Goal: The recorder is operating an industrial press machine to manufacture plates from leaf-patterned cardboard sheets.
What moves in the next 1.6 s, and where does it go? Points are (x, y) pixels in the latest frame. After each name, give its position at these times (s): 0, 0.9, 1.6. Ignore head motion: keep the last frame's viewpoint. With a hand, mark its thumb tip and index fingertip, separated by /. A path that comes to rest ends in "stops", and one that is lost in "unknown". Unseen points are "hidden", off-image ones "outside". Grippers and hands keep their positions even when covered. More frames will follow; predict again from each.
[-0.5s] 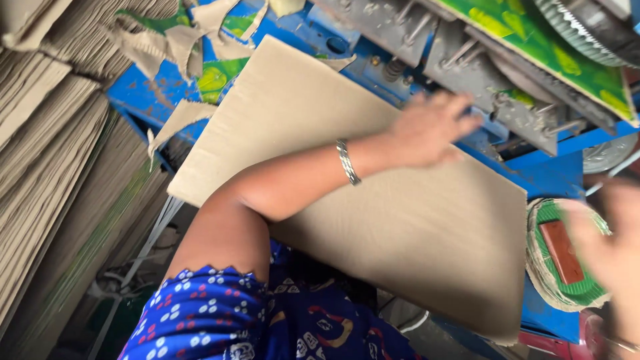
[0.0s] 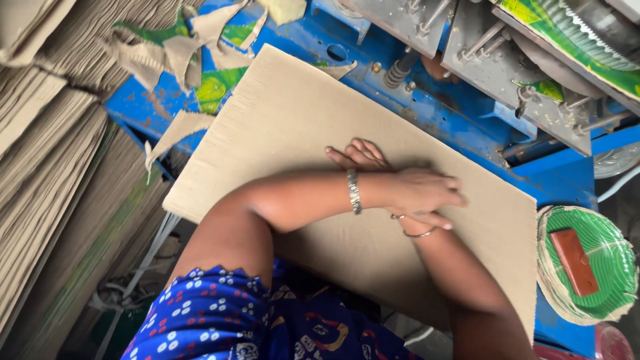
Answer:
left hand: (447, 229)/(463, 206) (432, 245)/(451, 224) (409, 256)/(442, 226)
right hand: (342, 176)/(330, 151) (353, 162)/(330, 144) (339, 165)/(322, 143)

